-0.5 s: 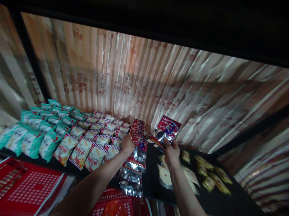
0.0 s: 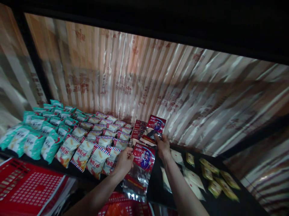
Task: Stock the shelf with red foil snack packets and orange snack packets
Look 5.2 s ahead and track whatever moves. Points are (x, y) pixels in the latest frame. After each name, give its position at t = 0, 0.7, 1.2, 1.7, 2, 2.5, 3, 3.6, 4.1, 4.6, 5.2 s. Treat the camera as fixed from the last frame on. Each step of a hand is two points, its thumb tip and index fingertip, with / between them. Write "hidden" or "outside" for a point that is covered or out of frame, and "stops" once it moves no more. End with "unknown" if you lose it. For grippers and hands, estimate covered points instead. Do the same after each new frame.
red foil snack packet: (153, 131) (139, 135) (140, 133) hidden hidden hidden hidden hidden hidden hidden hidden
red foil snack packet: (140, 170) (137, 170) (137, 162) (139, 148) (140, 145) (139, 144) (139, 144) (132, 151) (134, 154) (153, 150) (166, 158)
left hand: (131, 155)/(134, 151) (129, 158)/(133, 156) (128, 151)/(130, 155) (135, 141)/(136, 143) (133, 141)/(133, 135) (136, 151)/(136, 144) (136, 152)/(135, 142) (138, 158)/(136, 149) (135, 161)/(137, 153) (132, 155)/(135, 145) (142, 156)/(141, 145)
right hand: (156, 134)/(156, 133) (144, 141)/(148, 137) (146, 144)/(145, 145) (146, 145)/(144, 145) (144, 141)/(145, 140) (144, 142)/(150, 135) (146, 144)/(151, 137) (146, 159)/(147, 152) (143, 160)/(142, 158) (163, 156)/(162, 158) (173, 164)/(174, 164)

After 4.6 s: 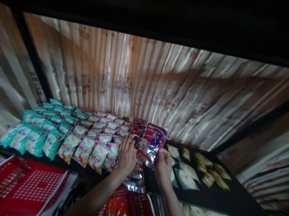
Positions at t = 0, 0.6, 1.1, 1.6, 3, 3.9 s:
red foil snack packet: (151, 145) (162, 151) (152, 138) (142, 132) (138, 133) (138, 134)
left hand: (132, 150)/(134, 141) (141, 151)/(140, 141) (139, 152)/(137, 143) (136, 152)/(138, 142) (136, 153)/(137, 142) (139, 155)/(138, 143)
right hand: (160, 149)/(160, 152) (170, 157)/(171, 157) (157, 140)/(160, 142) (148, 132)/(148, 131) (135, 135)/(134, 133) (136, 136)/(135, 133)

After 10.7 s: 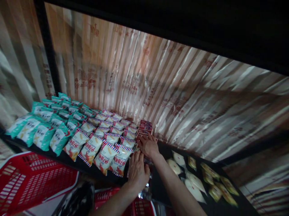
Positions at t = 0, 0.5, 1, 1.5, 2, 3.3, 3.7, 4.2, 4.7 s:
red foil snack packet: (143, 145) (144, 146) (143, 145) (142, 147) (143, 149) (145, 161) (142, 162) (139, 155) (141, 145)
left hand: (144, 166)/(143, 154) (146, 167)/(144, 154) (143, 164)/(141, 153) (144, 164)/(140, 151) (145, 162)/(143, 151) (144, 173)/(149, 164) (133, 186)/(138, 177) (131, 185)/(137, 173) (140, 175)/(139, 158)
right hand: (139, 141)/(139, 139) (139, 143)/(139, 139) (136, 144)/(137, 138) (143, 137)/(140, 136) (148, 147)/(144, 145) (169, 188)/(166, 180) (153, 175)/(153, 169) (146, 153)/(145, 158) (149, 139)/(149, 139)

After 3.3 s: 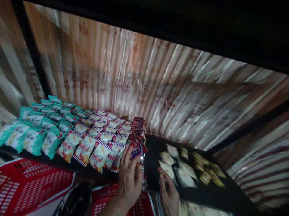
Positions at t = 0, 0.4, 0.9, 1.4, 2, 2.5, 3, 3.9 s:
red foil snack packet: (136, 154) (135, 155) (132, 149) (135, 141) (135, 137) (134, 138) (134, 138) (131, 143)
left hand: (135, 165)/(140, 156) (127, 179)/(131, 170) (126, 179)/(131, 166) (134, 168)/(133, 153) (130, 153)/(133, 146) (133, 156)/(133, 147) (130, 162)/(132, 148) (127, 165)/(128, 149)
right hand: (161, 177)/(158, 170) (145, 167)/(146, 162) (138, 147)/(138, 152) (141, 134)/(142, 134) (138, 130)/(139, 130) (138, 130)/(139, 130) (139, 132)/(142, 130) (158, 188)/(153, 182)

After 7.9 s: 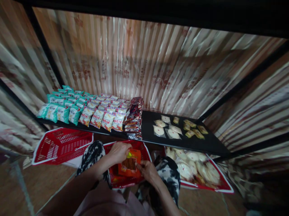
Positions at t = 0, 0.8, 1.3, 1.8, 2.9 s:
orange snack packet: (130, 163) (144, 151) (155, 159) (165, 135) (162, 118)
left hand: (127, 150)/(130, 152) (136, 154)/(136, 147) (144, 161)/(143, 151) (153, 139)/(154, 132) (158, 123)/(157, 121)
right hand: (136, 164)/(140, 173) (148, 154)/(144, 155) (161, 155)/(157, 158) (168, 140)/(165, 137) (165, 121)/(163, 120)

